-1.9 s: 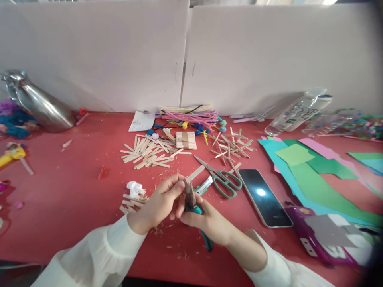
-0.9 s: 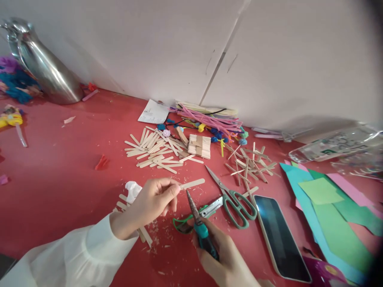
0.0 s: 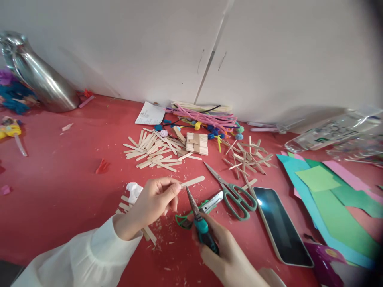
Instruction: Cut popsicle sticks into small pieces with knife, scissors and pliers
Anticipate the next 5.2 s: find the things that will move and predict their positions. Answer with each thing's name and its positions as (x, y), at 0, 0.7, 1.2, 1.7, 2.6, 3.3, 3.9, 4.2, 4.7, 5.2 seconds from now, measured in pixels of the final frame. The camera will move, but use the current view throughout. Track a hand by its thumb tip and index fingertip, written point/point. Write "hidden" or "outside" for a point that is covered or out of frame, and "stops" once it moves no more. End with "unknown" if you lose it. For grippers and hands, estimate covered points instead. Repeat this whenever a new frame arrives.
wooden popsicle stick: (185, 184) (185, 186) (186, 188) (185, 188) (186, 189) stops
left hand: (182, 183)/(178, 200) (182, 184)/(181, 199) (184, 188)/(190, 190) (182, 188)/(189, 189) (182, 189)/(190, 189) (184, 191)/(179, 207) stops
right hand: (201, 249)/(193, 234) (203, 252)/(190, 235) (204, 253)/(191, 234) (203, 253)/(192, 237) (203, 253)/(189, 235) (197, 238)/(191, 229) (204, 248)/(201, 242) (203, 251)/(203, 245) (201, 244)/(199, 239) (204, 240)/(200, 232)

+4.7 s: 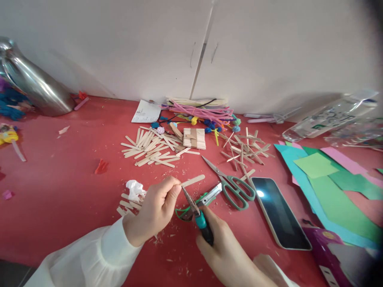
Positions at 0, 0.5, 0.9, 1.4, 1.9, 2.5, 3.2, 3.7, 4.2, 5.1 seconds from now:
teal-handled pliers: (202, 222) (204, 219) (203, 222) (203, 230) (204, 229) (206, 219) (199, 223) stops
wooden popsicle stick: (184, 184) (184, 185) (184, 186) (182, 187) (172, 173) (171, 172) (180, 179) (182, 184) stops
left hand: (179, 185)/(174, 200) (181, 184)/(174, 200) (183, 184)/(184, 195) (183, 185)/(185, 195) (172, 173)/(174, 184) (172, 175)/(177, 169) (181, 181)/(186, 186) (181, 183)/(190, 180) (181, 184)/(189, 180) (178, 184)/(186, 180)
right hand: (200, 235)/(198, 230) (204, 230)/(199, 224) (205, 233)/(201, 229) (202, 253)/(198, 247) (203, 252)/(199, 246) (209, 246)/(195, 224) (201, 247)/(191, 230) (201, 247)/(197, 235) (198, 247)/(192, 233) (199, 242)/(195, 233)

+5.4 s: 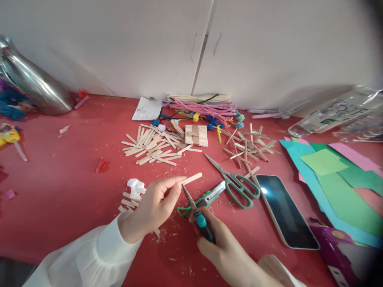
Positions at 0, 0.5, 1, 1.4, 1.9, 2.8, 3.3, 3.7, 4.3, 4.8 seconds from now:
left hand: (181, 183)/(187, 178) (182, 185)/(191, 177) (181, 183)/(189, 178) (181, 183)/(188, 179) (181, 182)/(188, 178) (181, 185)/(191, 181) (179, 187)/(188, 179) (180, 192)/(191, 181) (181, 189)/(190, 180) (179, 184)/(188, 179)
right hand: (202, 240)/(196, 230) (201, 240)/(196, 231) (202, 244)/(196, 232) (202, 244)/(197, 233) (203, 244)/(201, 233) (199, 240)/(201, 235) (198, 239)/(200, 234) (201, 239)/(201, 233) (206, 232)/(203, 226) (206, 234)/(204, 230)

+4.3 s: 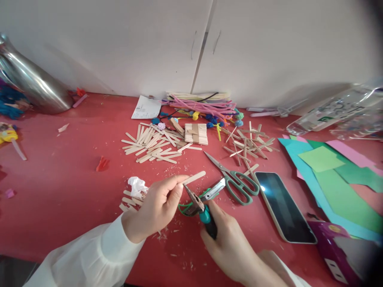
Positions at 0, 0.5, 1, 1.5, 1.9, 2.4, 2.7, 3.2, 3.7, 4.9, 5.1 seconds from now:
teal-handled pliers: (206, 217) (206, 217) (208, 218) (207, 216) (208, 225) (208, 210) (207, 215) (204, 218) (205, 215) (237, 179) (241, 181)
wooden popsicle stick: (186, 181) (186, 181) (185, 180) (184, 180) (181, 174) (172, 164) (175, 168) (179, 173) (184, 177) stops
left hand: (181, 185)/(191, 177) (180, 181)/(188, 177) (181, 181)/(189, 177) (180, 181)/(188, 178) (173, 175)/(181, 172) (168, 166)/(173, 169) (171, 170)/(172, 176) (179, 176)/(179, 178) (180, 179)/(184, 182) (183, 176)/(181, 187) (184, 178)/(182, 188)
right hand: (206, 228)/(203, 222) (207, 230)/(205, 225) (205, 234)/(205, 230) (205, 234)/(203, 227) (208, 255)/(199, 243) (207, 233)/(195, 218) (207, 242)/(192, 221) (201, 239)/(197, 226) (202, 234)/(200, 224) (229, 180)/(231, 170) (210, 191)/(206, 179)

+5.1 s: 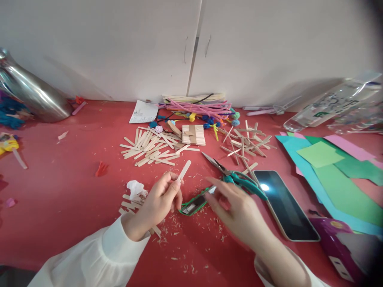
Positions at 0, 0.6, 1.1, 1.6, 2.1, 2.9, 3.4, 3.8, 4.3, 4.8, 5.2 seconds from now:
wooden popsicle stick: (181, 177) (183, 182) (186, 188) (195, 207) (194, 192) (187, 200) (194, 207) (194, 207) (194, 212) (193, 216) (193, 217)
green utility knife: (200, 199) (200, 209) (216, 209) (227, 197) (231, 192) (225, 188) (248, 193) (249, 216) (268, 267) (224, 254) (215, 246)
left hand: (181, 179)/(179, 189) (183, 182)/(182, 185) (188, 187)/(181, 197) (196, 201)/(193, 212) (189, 195)/(188, 196) (182, 198)/(181, 203) (193, 217)/(193, 215) (195, 227)/(197, 195) (187, 270)/(196, 212) outside/(200, 235) (173, 280)/(202, 234)
right hand: (208, 191)/(204, 180) (201, 216)/(188, 198) (207, 200)/(203, 191) (206, 194)/(211, 194) (211, 187)/(213, 188) (221, 190)/(214, 171) (231, 200)/(233, 175) (220, 204)/(217, 203) (218, 217)/(215, 213) (207, 232)/(200, 227) (205, 233)/(198, 228)

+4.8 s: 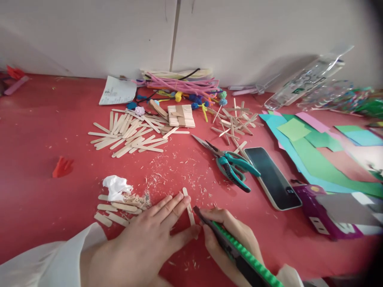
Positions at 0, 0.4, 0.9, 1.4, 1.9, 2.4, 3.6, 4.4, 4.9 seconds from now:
green utility knife: (236, 251) (226, 247) (228, 241) (236, 250) (230, 247) (224, 245) (233, 250) (234, 258) (238, 258)
left hand: outside/(198, 226) (172, 284)/(200, 225) (176, 277)/(201, 231) outside/(199, 224) (182, 261)/(196, 222) (185, 286)/(197, 223) outside/(199, 223) outside/(199, 223) outside/(200, 227)
right hand: (207, 223)/(199, 220) (205, 224)/(196, 221) (197, 214)/(192, 218) (204, 221)/(200, 220) (207, 222)/(200, 219) (200, 219)/(194, 219) (203, 218)/(196, 219) stops

